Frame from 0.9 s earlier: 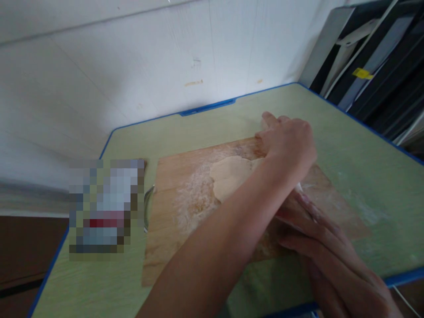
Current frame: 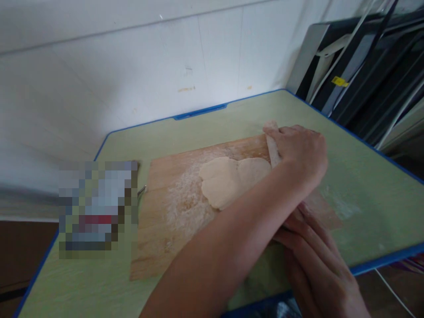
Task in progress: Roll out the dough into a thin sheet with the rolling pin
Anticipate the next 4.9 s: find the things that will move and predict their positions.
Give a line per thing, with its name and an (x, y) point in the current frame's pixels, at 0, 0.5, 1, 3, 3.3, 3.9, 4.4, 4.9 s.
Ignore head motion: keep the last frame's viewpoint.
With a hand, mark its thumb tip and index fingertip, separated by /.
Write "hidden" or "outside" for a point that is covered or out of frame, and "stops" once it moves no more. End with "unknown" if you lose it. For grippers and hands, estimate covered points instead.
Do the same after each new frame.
floured wooden rolling pin: (281, 171) (265, 185) (244, 197) (238, 164) (239, 164) (235, 162) (230, 159) (229, 156)
left hand: (308, 145)/(303, 143) (253, 163)/(234, 162) (232, 215)/(220, 189) (227, 176)/(211, 154) (226, 176)/(212, 156) (225, 175)/(211, 158) (223, 167)/(208, 157) (208, 147)/(203, 155)
right hand: (290, 253)/(268, 235) (308, 227)/(290, 201) (273, 211)/(259, 179) (230, 144)/(241, 155) (230, 141)/(243, 152) (228, 139)/(242, 148) (221, 135)/(240, 144) (217, 132)/(237, 144)

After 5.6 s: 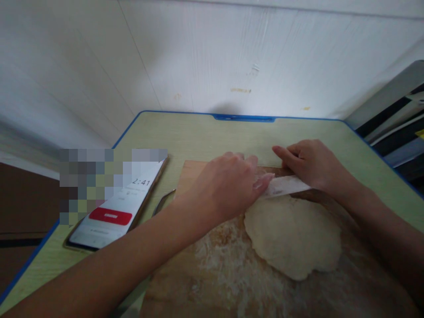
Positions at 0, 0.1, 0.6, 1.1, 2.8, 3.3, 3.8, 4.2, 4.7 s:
floured wooden rolling pin: (284, 185) (285, 187) (283, 198) (279, 187) (269, 172) (287, 190) (285, 198) (278, 189) (274, 181)
left hand: (271, 177)/(248, 179) (276, 185)/(249, 180) (289, 219)/(253, 181) (278, 199)/(251, 177) (249, 160)/(241, 170) (284, 221)/(269, 196) (274, 197)/(270, 195) (285, 195)/(259, 179) (278, 198)/(263, 171)
right hand: (271, 149)/(290, 171) (274, 151)/(289, 173) (286, 168)/(282, 181) (277, 159)/(287, 176) (261, 145)/(272, 161) (280, 162)/(279, 173) unknown

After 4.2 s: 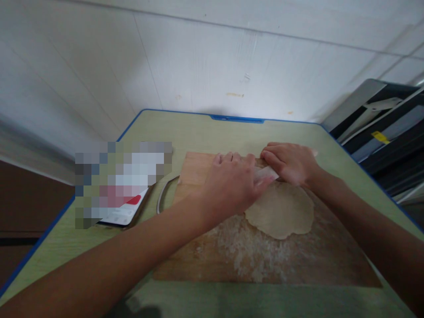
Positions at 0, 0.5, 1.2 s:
floured wooden rolling pin: (266, 175) (263, 169) (259, 164)
left hand: (271, 176)/(251, 167) (265, 181)/(254, 160) (258, 168)/(242, 168)
right hand: (264, 154)/(268, 168) (254, 148)/(262, 160) (250, 143)/(253, 153)

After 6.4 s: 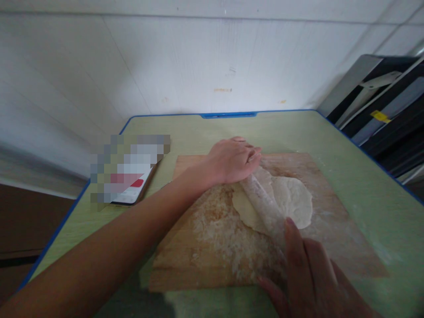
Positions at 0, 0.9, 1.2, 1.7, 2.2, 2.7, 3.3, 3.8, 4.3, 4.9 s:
floured wooden rolling pin: (264, 203) (248, 209) (245, 209) (242, 214) (253, 213) (259, 201) (265, 224) (264, 238) (264, 246) (275, 208)
left hand: (258, 153)/(256, 160) (236, 161)/(241, 152) (231, 162)/(235, 151) (221, 166)/(225, 151) (213, 176)/(215, 163) (220, 183)/(218, 183) (224, 228)/(217, 195) (215, 256)/(214, 216) (223, 271)/(216, 226) (236, 212)/(234, 192)
right hand: (260, 275)/(267, 238) (250, 280)/(251, 235) (248, 287)/(248, 236) (245, 289)/(246, 241) (317, 252)/(281, 222) (301, 209)/(288, 178) (303, 245)/(298, 201) (305, 263)/(301, 215) (305, 263)/(300, 223) (322, 226)/(310, 199)

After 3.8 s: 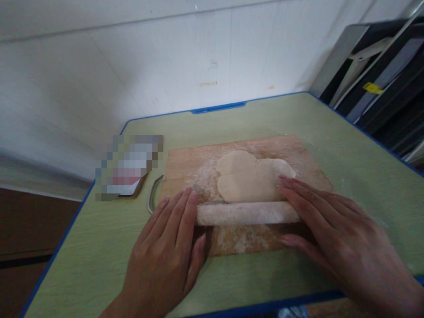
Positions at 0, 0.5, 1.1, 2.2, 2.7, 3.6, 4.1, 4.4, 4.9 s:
floured wooden rolling pin: (244, 214) (244, 221) (258, 189) (258, 181) (258, 182) (258, 182) (259, 183) (259, 183) (258, 192)
left hand: (200, 232)/(199, 199) (206, 244)/(199, 207) (222, 196)/(220, 178) (237, 183)/(227, 157) (235, 183)/(227, 157) (236, 186)/(227, 158) (238, 187)/(227, 157) (237, 188)/(227, 159) (238, 207)/(225, 169)
right hand: (282, 233)/(280, 191) (283, 233)/(279, 198) (298, 199)/(292, 177) (289, 184)/(277, 164) (292, 191)/(277, 169) (294, 190)/(276, 171) (296, 192)/(278, 173) (295, 193)/(278, 173) (293, 204)/(282, 174)

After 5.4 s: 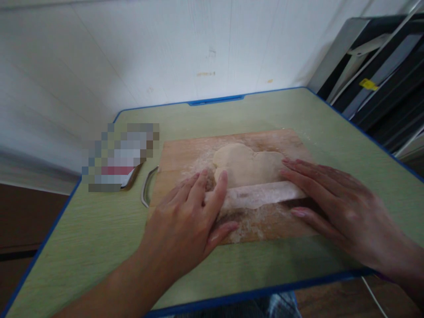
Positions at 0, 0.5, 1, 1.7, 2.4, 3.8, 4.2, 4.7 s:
floured wooden rolling pin: (255, 196) (264, 214) (265, 201) (259, 183) (258, 182) (257, 209) (267, 178) (274, 164)
left hand: (242, 220)/(224, 175) (244, 257)/(237, 206) (217, 223)/(228, 198) (223, 204)/(222, 184) (229, 200)/(204, 189) (224, 212)/(209, 206) (248, 174)/(243, 151) (275, 136)/(250, 145)
right hand: (290, 209)/(282, 176) (304, 228)/(294, 192) (308, 203)/(299, 183) (268, 138)/(259, 141) (266, 142)/(264, 150) (294, 225)/(291, 201) (300, 202)/(299, 174) (296, 180)/(293, 156)

